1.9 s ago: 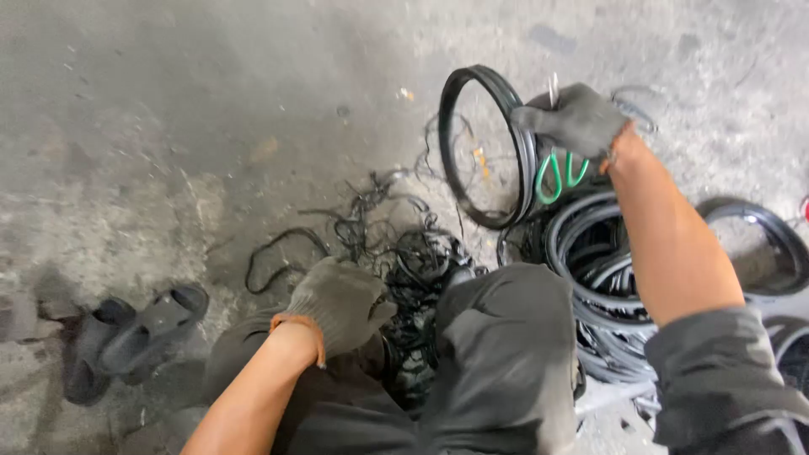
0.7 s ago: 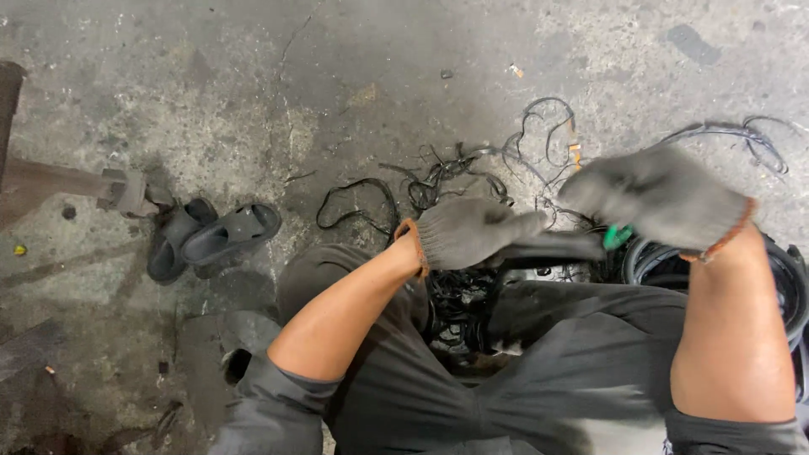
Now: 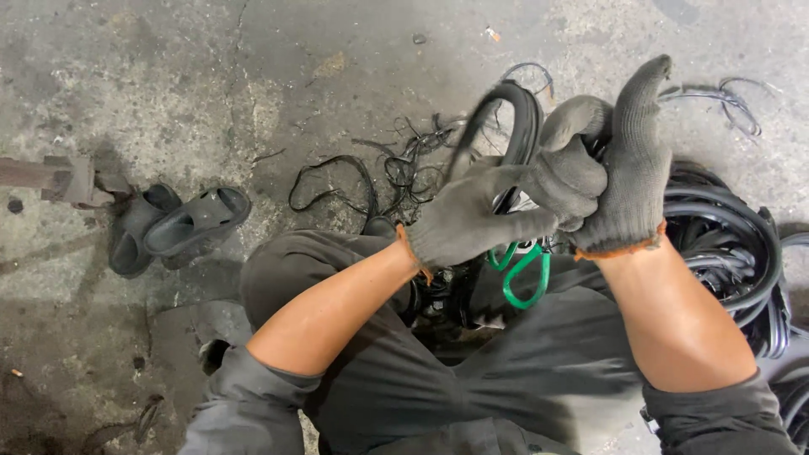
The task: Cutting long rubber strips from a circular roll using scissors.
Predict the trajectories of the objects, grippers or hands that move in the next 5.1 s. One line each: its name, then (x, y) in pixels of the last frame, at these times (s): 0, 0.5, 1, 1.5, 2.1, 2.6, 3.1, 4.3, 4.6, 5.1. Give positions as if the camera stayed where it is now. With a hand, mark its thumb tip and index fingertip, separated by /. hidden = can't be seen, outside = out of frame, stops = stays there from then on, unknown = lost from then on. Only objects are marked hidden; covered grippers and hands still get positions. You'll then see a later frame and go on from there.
black rubber ring: (496, 145) (505, 158) (419, 137) (488, 182) (589, 292) (464, 252) (371, 212) (363, 197) (334, 213) (325, 212)
green-handled scissors: (522, 246) (516, 189) (462, 129) (576, 146) (645, 299) (529, 283) (536, 285) (529, 288) (516, 292) (514, 288)
left hand: (550, 223)/(542, 192) (523, 184)/(517, 185) (435, 110)/(445, 118) (431, 145)/(484, 92) (545, 235)/(584, 215) (413, 207)/(456, 180) (300, 183)/(345, 118) (292, 165)/(363, 161) (250, 193)/(322, 150) (247, 199)/(340, 183)
right hand: (673, 76)/(568, 160) (611, 123)/(559, 134) (473, 174)/(498, 132) (613, 163)/(588, 158) (619, 339)/(640, 306) (537, 322)/(546, 288) (541, 317)/(566, 286) (527, 320)/(559, 293) (505, 328)/(543, 300) (505, 319)/(544, 292)

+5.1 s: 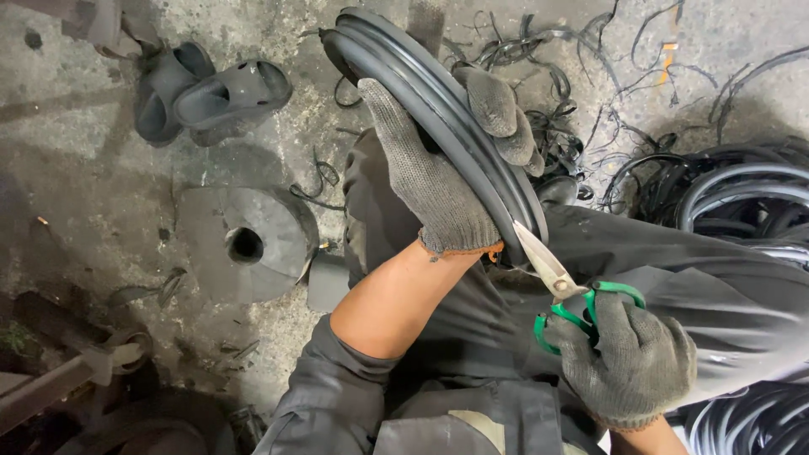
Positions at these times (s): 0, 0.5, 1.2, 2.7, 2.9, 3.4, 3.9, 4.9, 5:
black rubber ring: (442, 130) (436, 130) (437, 131) (442, 131) (443, 130) (444, 131) (453, 130) (463, 135) (465, 133)
green-handled scissors: (562, 287) (563, 283) (615, 274) (560, 282) (561, 280) (563, 276) (565, 273) (574, 262) (577, 261)
left hand: (367, 98)/(473, 101) (363, 100)/(479, 113) (374, 105)/(496, 154) (387, 116)/(503, 157) (394, 117)/(501, 143) (408, 124)/(453, 104) (418, 118)/(489, 110) (451, 135)/(544, 166) (456, 133)/(543, 161)
right hand: (545, 318)/(597, 294) (549, 317)/(600, 288) (613, 306)/(639, 272) (551, 322)/(599, 290) (553, 321)/(600, 291) (551, 317)/(599, 290) (550, 318)/(601, 293) (558, 311)/(615, 278) (560, 311)/(616, 278)

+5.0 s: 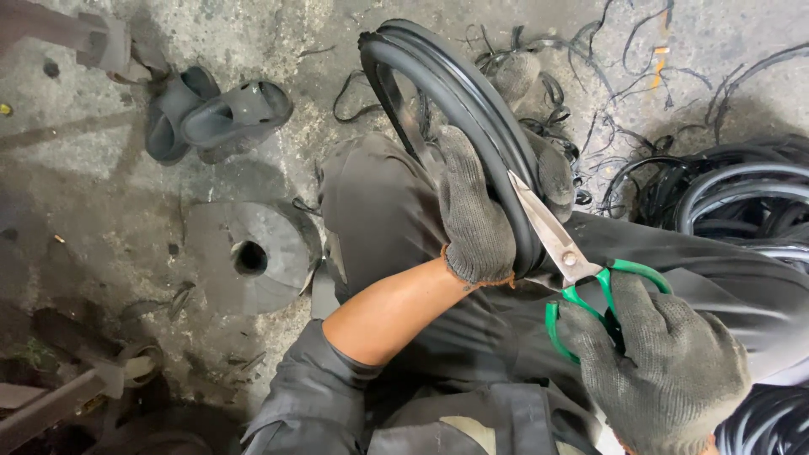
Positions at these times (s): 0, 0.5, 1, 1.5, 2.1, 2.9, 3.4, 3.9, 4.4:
black rubber ring: (456, 139) (470, 138) (484, 142) (528, 154) (519, 182) (432, 156) (424, 155) stops
green-handled scissors: (571, 262) (587, 252) (602, 244) (697, 184) (585, 278) (572, 298) (547, 301) stops
left hand: (447, 139)/(533, 164) (480, 152)/(533, 161) (504, 151)/(558, 157) (510, 154)/(552, 149) (432, 107)/(577, 108) (355, 119)/(474, 68) (338, 114)/(452, 72) (341, 114)/(453, 64) (339, 113)/(451, 61)
right hand: (557, 312)/(611, 278) (577, 310)/(629, 276) (594, 317)/(641, 271) (701, 213)/(664, 199) (530, 309)/(569, 253) (566, 331)/(606, 296) (537, 333)/(577, 304) stops

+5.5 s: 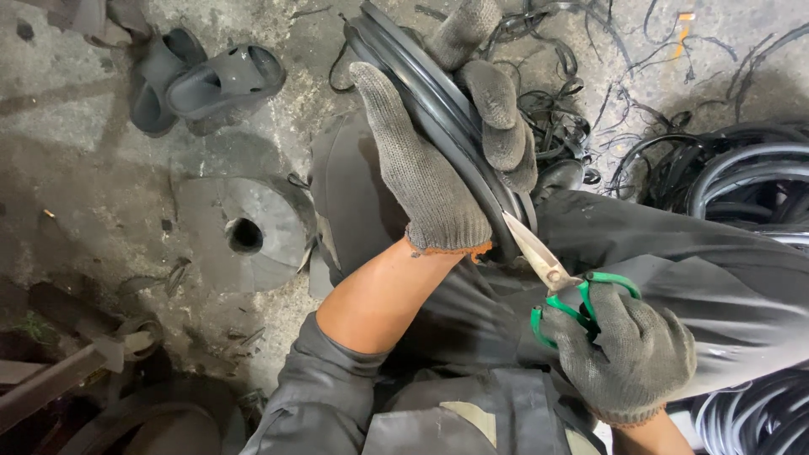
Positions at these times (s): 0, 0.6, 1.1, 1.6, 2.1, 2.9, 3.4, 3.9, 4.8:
black rubber ring: (442, 129) (448, 127) (457, 122) (464, 123) (469, 123) (482, 124) (487, 127) (499, 129) (512, 136)
green-handled scissors: (556, 277) (560, 272) (567, 268) (571, 265) (574, 263) (581, 258) (583, 253) (595, 240) (615, 226)
left hand: (350, 79)/(478, 25) (375, 85)/(499, 40) (400, 162)/(461, 149) (388, 181)/(447, 176) (396, 179)/(452, 181) (440, 124)/(525, 147) (483, 110)/(579, 152) (520, 133)/(560, 156) (528, 136)/(603, 175)
right hand: (540, 308)/(593, 285) (546, 310)/(594, 285) (558, 309)/(600, 280) (559, 306)/(607, 277) (565, 308)/(610, 276) (567, 309)/(621, 276) (571, 299)/(621, 266) (585, 292)/(639, 264) (628, 269)/(616, 243)

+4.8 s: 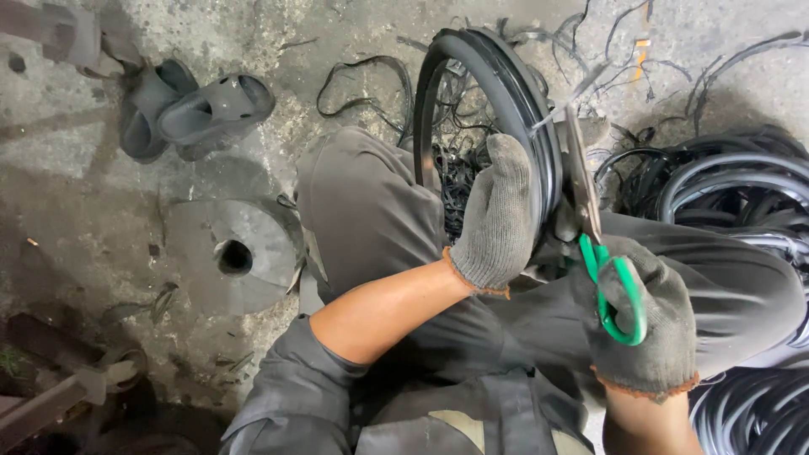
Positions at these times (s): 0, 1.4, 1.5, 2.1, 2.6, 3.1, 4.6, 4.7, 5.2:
black rubber ring: (490, 145) (476, 157) (468, 149) (446, 142) (445, 138) (447, 137) (453, 139) stops
green-handled scissors: (592, 227) (592, 236) (592, 248) (548, 286) (545, 282) (547, 282) (553, 267) (553, 267) (556, 259)
left hand: (505, 145)/(577, 180) (400, 101)/(496, 92) (395, 96)/(494, 75) (364, 93)/(470, 52) (365, 90)/(477, 55) (377, 95)/(486, 60) (433, 112)/(528, 156) (434, 109)/(532, 162) (445, 109)/(534, 151)
right hand: (605, 268)/(593, 244) (565, 281)/(569, 256) (585, 277)/(588, 250) (541, 318)/(578, 289) (538, 315)/(574, 285) (542, 321)/(579, 287) (547, 311)/(589, 274) (550, 313)/(590, 275) (554, 308)/(596, 268)

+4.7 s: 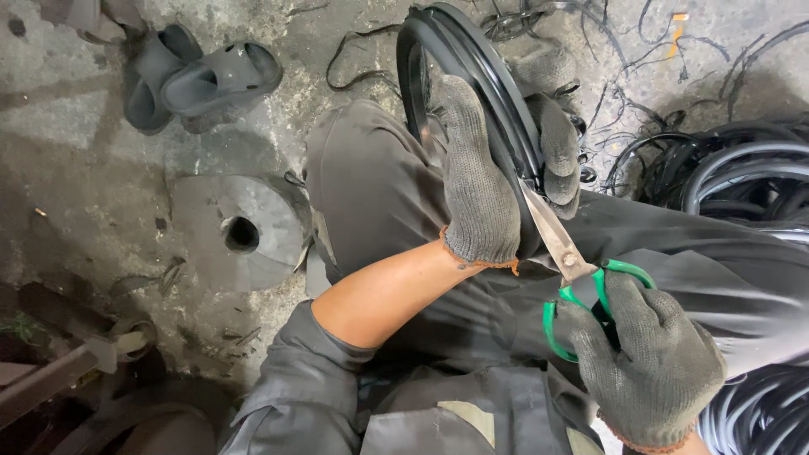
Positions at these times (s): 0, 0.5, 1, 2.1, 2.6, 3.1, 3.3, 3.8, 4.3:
black rubber ring: (473, 125) (477, 127) (489, 134) (515, 143) (521, 121) (491, 165) (483, 161) (475, 146) (468, 140)
green-handled scissors: (570, 262) (574, 254) (583, 240) (700, 239) (609, 204) (579, 257) (582, 253) (576, 303) (566, 288)
left hand: (452, 90)/(555, 151) (465, 90)/(559, 138) (491, 100)/(593, 95) (500, 108)/(568, 127) (522, 140)/(565, 140) (399, 66)/(518, 33) (398, 74)/(523, 45) (409, 74)/(536, 47) (411, 78)/(529, 52)
right hand: (564, 309)/(609, 271) (569, 304)/(616, 264) (572, 293)/(626, 259) (692, 286)/(690, 249) (559, 241)/(618, 203) (528, 290)/(578, 247) (533, 287)/(578, 244) (570, 333)/(613, 302) (560, 327)/(589, 301)

